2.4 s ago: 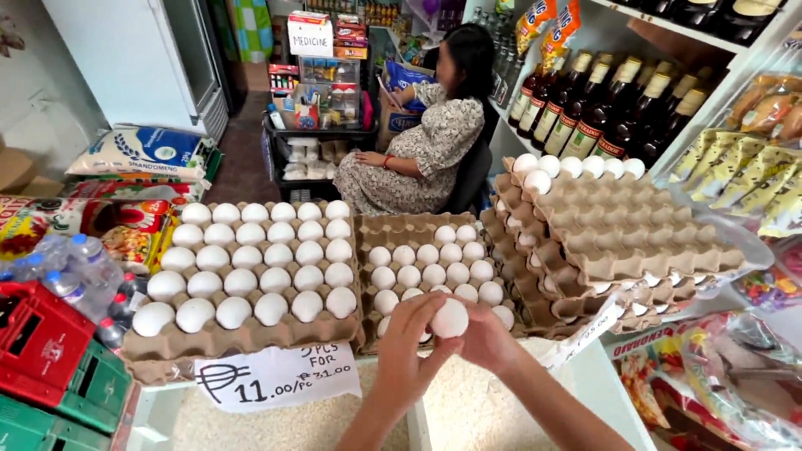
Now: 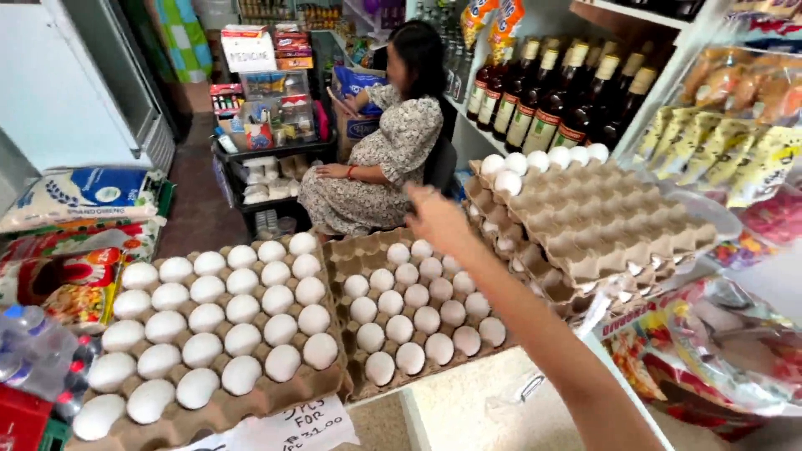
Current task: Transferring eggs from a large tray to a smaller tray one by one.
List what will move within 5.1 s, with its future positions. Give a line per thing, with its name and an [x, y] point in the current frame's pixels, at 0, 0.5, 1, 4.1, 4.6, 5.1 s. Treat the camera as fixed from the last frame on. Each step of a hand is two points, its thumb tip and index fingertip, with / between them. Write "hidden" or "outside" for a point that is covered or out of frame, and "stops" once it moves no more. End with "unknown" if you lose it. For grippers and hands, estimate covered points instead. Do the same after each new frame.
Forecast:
white egg: [508, 183] [506, 181] [489, 240] [367, 265] stops
white egg: [598, 153] [598, 153] [598, 153] [593, 161] [592, 158] [570, 154]
right hand: [410, 220]/[410, 189] [489, 188]/[508, 173] [496, 234]/[476, 219] [606, 169]/[579, 153] [598, 173]/[583, 154] [569, 183]/[558, 143]

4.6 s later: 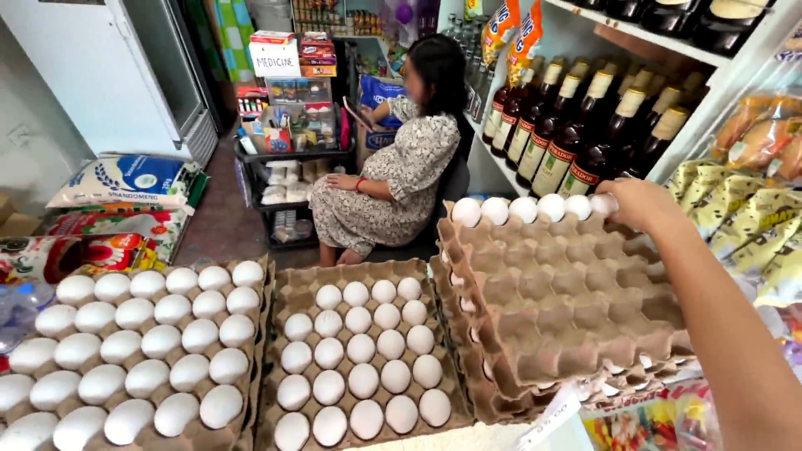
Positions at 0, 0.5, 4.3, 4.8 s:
white egg: [603, 204] [539, 211] [303, 297] [303, 297]
right hand: [612, 220]/[597, 197] [545, 242]/[538, 191] [552, 194]/[547, 181] [586, 226]/[566, 197]

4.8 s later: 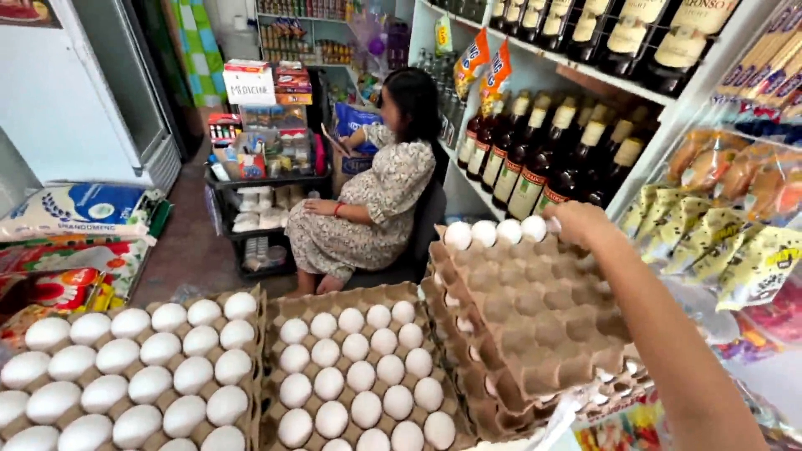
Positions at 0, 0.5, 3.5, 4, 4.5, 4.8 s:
white egg: [554, 224] [555, 228] [392, 291] stops
white egg: [534, 228] [534, 228] [534, 228] [526, 227] [517, 241] [384, 418]
right hand: [563, 245]/[542, 219] [557, 249]/[557, 219] [544, 214]/[540, 191] [533, 238]/[515, 220] [525, 256]/[512, 221] [407, 431]/[369, 394]

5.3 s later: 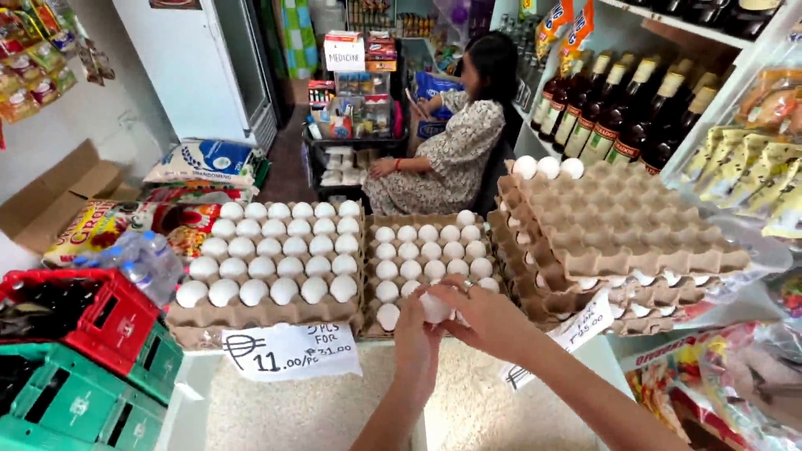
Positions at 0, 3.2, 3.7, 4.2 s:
white egg: [436, 304] [445, 221] stops
white egg: [571, 168] [571, 168] [571, 167] [542, 229]
right hand: [444, 326]/[431, 294] [567, 181]/[559, 165] [569, 188]/[564, 162] [535, 293]/[535, 248]

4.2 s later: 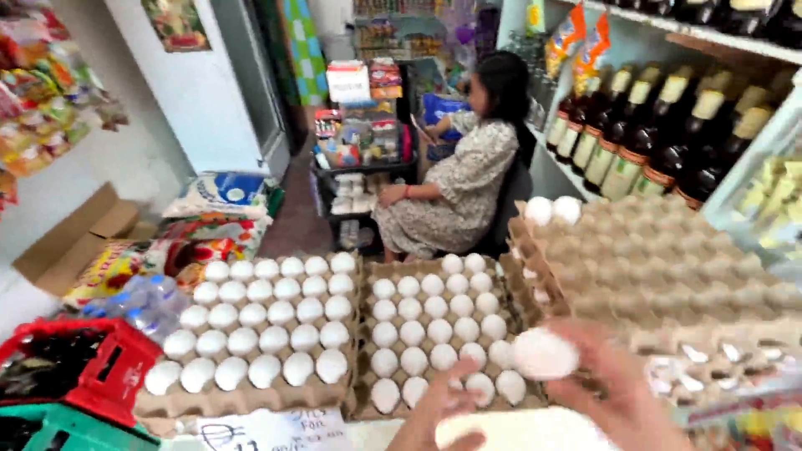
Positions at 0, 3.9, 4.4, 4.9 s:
white egg: [545, 355] [418, 266] stops
white egg: [566, 209] [571, 212] [536, 240] [440, 354]
right hand: [550, 382]/[547, 325] [572, 223]/[561, 204] [529, 249]/[508, 227] [442, 382]/[422, 336]

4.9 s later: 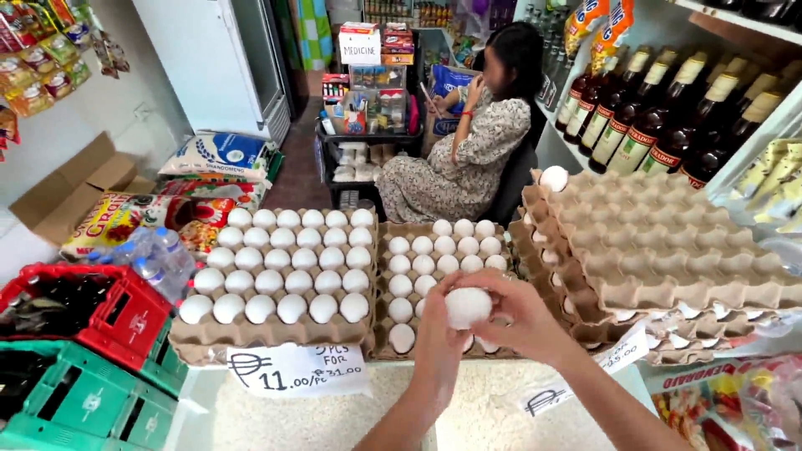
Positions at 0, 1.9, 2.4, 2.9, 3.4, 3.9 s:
white egg: [467, 307] hidden [426, 229] stops
white egg: [554, 179] [554, 179] [558, 172] [562, 165] [485, 289] [468, 294]
right hand: [475, 328]/[459, 286] [417, 233]/[422, 227] [516, 146]/[530, 152] [546, 171]/[566, 164] [494, 302]/[474, 263] [466, 300]/[461, 278]

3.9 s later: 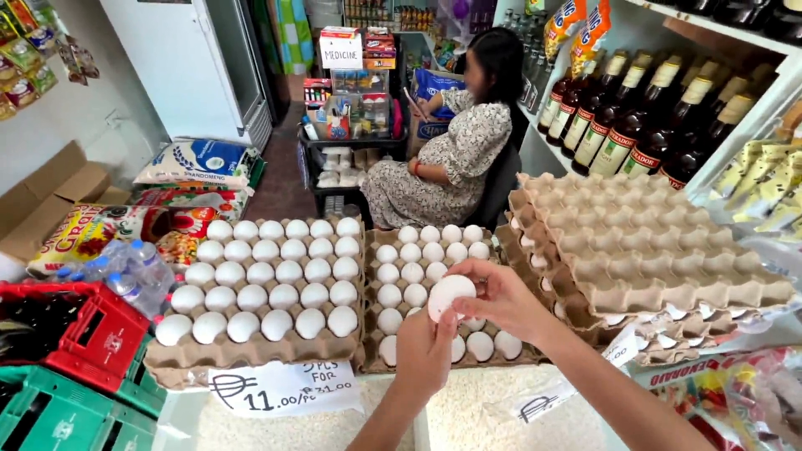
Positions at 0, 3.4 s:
white egg: [451, 298] [385, 233]
right hand: [451, 304]/[445, 282] [421, 277]/[402, 257]

